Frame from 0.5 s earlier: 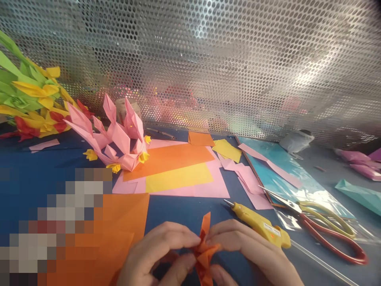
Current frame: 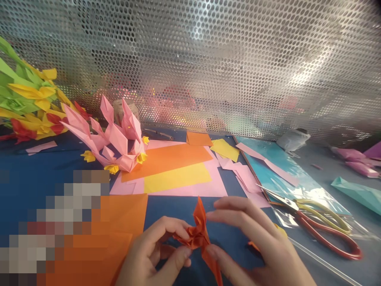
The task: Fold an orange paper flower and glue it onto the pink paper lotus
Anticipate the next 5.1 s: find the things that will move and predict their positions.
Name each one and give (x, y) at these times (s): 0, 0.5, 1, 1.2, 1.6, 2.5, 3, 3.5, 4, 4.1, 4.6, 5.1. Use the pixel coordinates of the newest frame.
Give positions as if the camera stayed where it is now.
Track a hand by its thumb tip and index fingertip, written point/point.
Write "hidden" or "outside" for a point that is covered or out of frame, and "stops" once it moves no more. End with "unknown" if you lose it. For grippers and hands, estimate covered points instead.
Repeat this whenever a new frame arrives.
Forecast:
orange paper flower: (201, 237) (207, 241) (205, 242) (205, 244) (201, 244) (201, 244) (200, 247) stops
right hand: (215, 243)/(208, 222) (201, 246)/(198, 214) (206, 254)/(199, 223) (205, 256)/(198, 227) (200, 254)/(194, 222) (196, 249)/(194, 222) (193, 250)/(193, 228) (194, 248)/(191, 226) (195, 246)/(192, 226) (195, 248)/(193, 227) (192, 249)/(192, 229) (194, 245)/(193, 226)

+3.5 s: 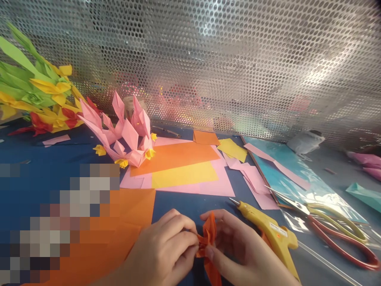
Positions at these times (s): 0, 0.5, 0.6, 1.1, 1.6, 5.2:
orange paper flower: (208, 244) (208, 244) (208, 244) (207, 244) (207, 243) (198, 240)
left hand: (190, 237)/(197, 254) (197, 244)/(197, 257) (197, 244)/(197, 257) (187, 239)/(189, 261) (191, 232)/(192, 252) (203, 249)/(200, 241)
right hand: (202, 243)/(199, 222) (204, 242)/(200, 222) (204, 243)/(200, 223) (201, 244)/(199, 225) (203, 241)/(200, 222) (211, 247)/(212, 234)

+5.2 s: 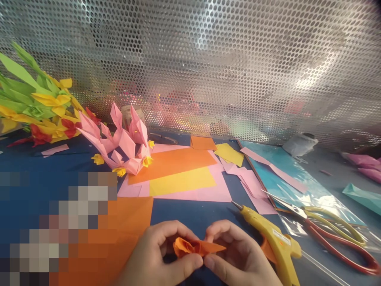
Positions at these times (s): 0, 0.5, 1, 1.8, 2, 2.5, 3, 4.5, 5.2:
orange paper flower: (195, 249) (196, 254) (196, 256) (196, 252) (195, 258) (193, 249) (190, 231) (196, 247) (196, 256)
left hand: (200, 258)/(197, 250) (200, 260)/(196, 257) (205, 267)/(199, 263) (213, 265)/(199, 258) (211, 276)/(198, 264) (207, 255)/(198, 243) (195, 233)/(187, 226) (203, 260)/(191, 243) (199, 262)/(201, 251)
right hand: (207, 256)/(209, 242) (205, 255)/(205, 237) (211, 254)/(208, 240) (207, 256)/(208, 251) (205, 270)/(207, 258) (211, 241)/(208, 231) (200, 254)/(205, 249) (206, 250)/(211, 240) (209, 249)/(210, 246)

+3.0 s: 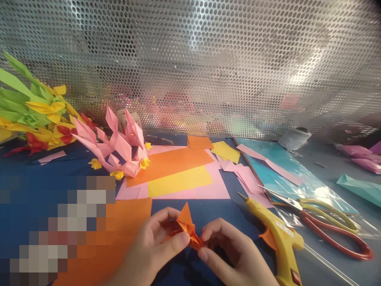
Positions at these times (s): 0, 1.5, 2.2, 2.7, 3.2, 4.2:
orange paper flower: (188, 229) (194, 244) (194, 253) (194, 255) (193, 260) (193, 254)
left hand: (192, 230)/(185, 224) (200, 256)/(189, 240) (197, 259)/(199, 247) (199, 260)/(197, 253) (200, 261)/(194, 251) (191, 246)/(192, 253)
right hand: (198, 250)/(203, 246) (203, 246)/(208, 236) (206, 244)/(207, 242) (204, 253)/(204, 247) (206, 251)/(204, 245) (200, 253)/(197, 240)

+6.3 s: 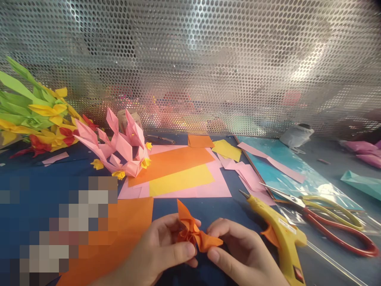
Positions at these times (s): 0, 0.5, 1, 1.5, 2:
orange paper flower: (194, 234) (194, 239) (194, 247) stops
left hand: (201, 246)/(200, 227) (203, 252)/(194, 240) (215, 265)/(195, 257) (215, 264)/(195, 254) (211, 264)/(198, 249)
right hand: (206, 248)/(209, 248) (205, 252)/(207, 258) (200, 262)/(206, 269) (203, 252)/(210, 259) (199, 265)/(207, 249)

